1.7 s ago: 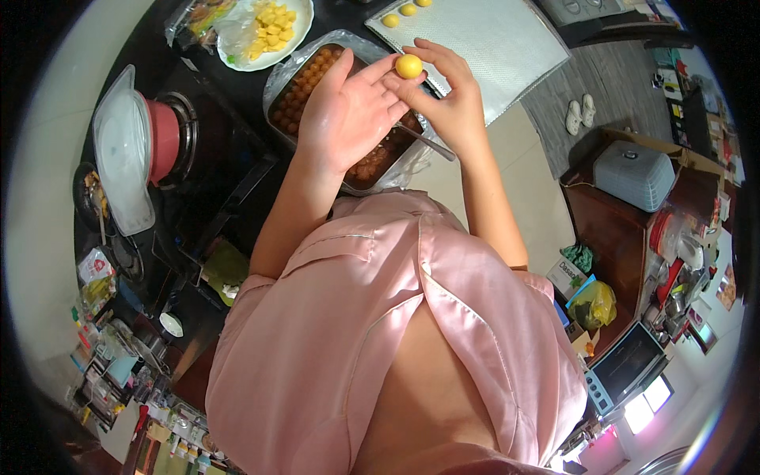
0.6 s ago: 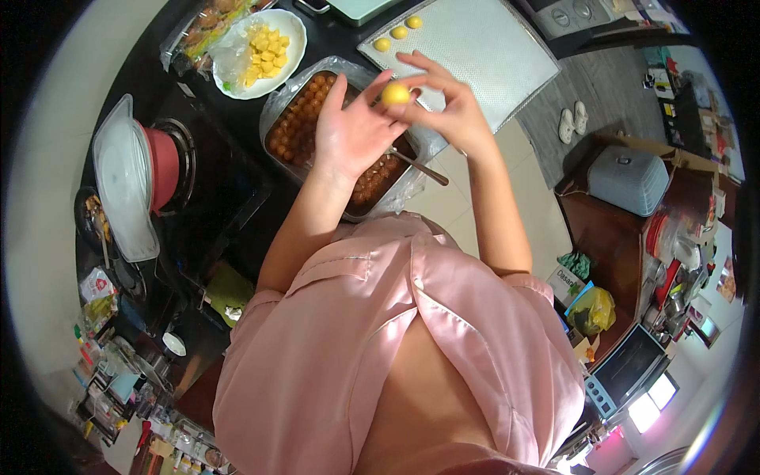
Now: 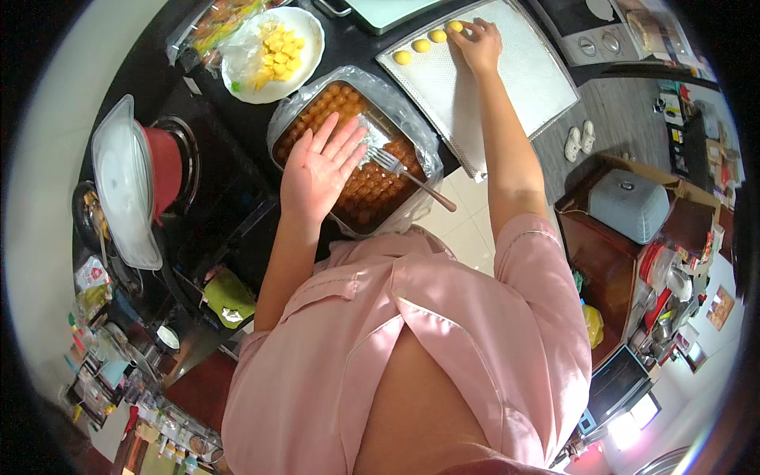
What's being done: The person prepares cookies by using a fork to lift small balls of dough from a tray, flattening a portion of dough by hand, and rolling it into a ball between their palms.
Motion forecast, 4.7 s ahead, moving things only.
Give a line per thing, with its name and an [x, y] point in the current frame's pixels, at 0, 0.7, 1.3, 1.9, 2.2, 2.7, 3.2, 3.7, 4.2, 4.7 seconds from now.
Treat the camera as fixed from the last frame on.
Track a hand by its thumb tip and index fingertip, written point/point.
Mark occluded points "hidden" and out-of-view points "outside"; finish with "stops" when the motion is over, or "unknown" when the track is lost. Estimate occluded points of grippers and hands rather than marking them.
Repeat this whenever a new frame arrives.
yellow dough piece: hidden [283, 51] [324, 148] [339, 147] [346, 147] [358, 146] [375, 167] [363, 146] [380, 167] [373, 159]
left hand: [308, 130]/[338, 116] [289, 140]/[313, 125] [310, 123]/[331, 110] [331, 132]/[404, 114] [337, 136]/[403, 111] [322, 112]/[374, 94] [349, 145]/[389, 127] [333, 142]/[369, 111] [356, 152]/[389, 134] [346, 156]/[381, 129]
right hand: [447, 33]/[462, 26] [278, 53]/[288, 36] [330, 166]/[323, 112] [274, 198]/[267, 120] [279, 170]/[281, 91] [356, 161]/[358, 129] [370, 164]/[362, 131] [382, 160]/[390, 113] [382, 164]/[368, 135] [367, 165]/[367, 149]

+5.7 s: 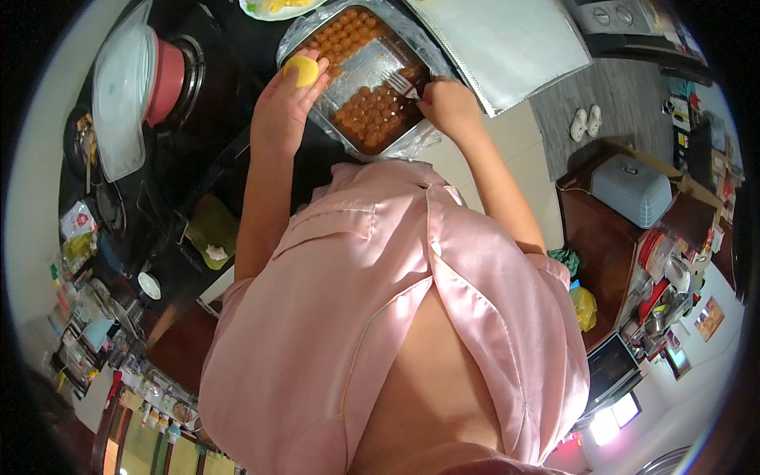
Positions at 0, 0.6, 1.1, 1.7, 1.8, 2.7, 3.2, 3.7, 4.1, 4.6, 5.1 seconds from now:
yellow dough piece: [300, 71] [319, 107] [319, 109] [329, 112] [328, 114] [353, 97] [354, 84] [388, 111] [390, 117] [394, 103] [408, 111]
metal fork: [411, 91] [383, 71] [402, 100] [404, 110] [402, 118] [386, 84] [416, 102] [431, 121] [431, 121] hidden hidden
brown filling ball: hidden hidden hidden hidden hidden [347, 91] [349, 84] [385, 111] [388, 116] [395, 112] [403, 108]
left hand: [293, 66]/[303, 57] [309, 101]/[323, 93] [310, 102]/[323, 93] [317, 106]/[326, 102] [318, 108]/[327, 104] [342, 94]/[356, 89] [346, 83]/[345, 60] [379, 112]/[390, 91] [382, 117]/[395, 107] [388, 102]/[393, 104] [387, 100]/[395, 104]
right hand: [423, 103]/[429, 98] [397, 62]/[395, 57] [419, 99]/[416, 92] [416, 110]/[412, 103] [412, 114]/[408, 110] [407, 92]/[406, 85] [429, 107]/[430, 101] [394, 135]/[377, 87] [400, 128]/[386, 89] [383, 123]/[375, 68] [394, 131]/[382, 72]

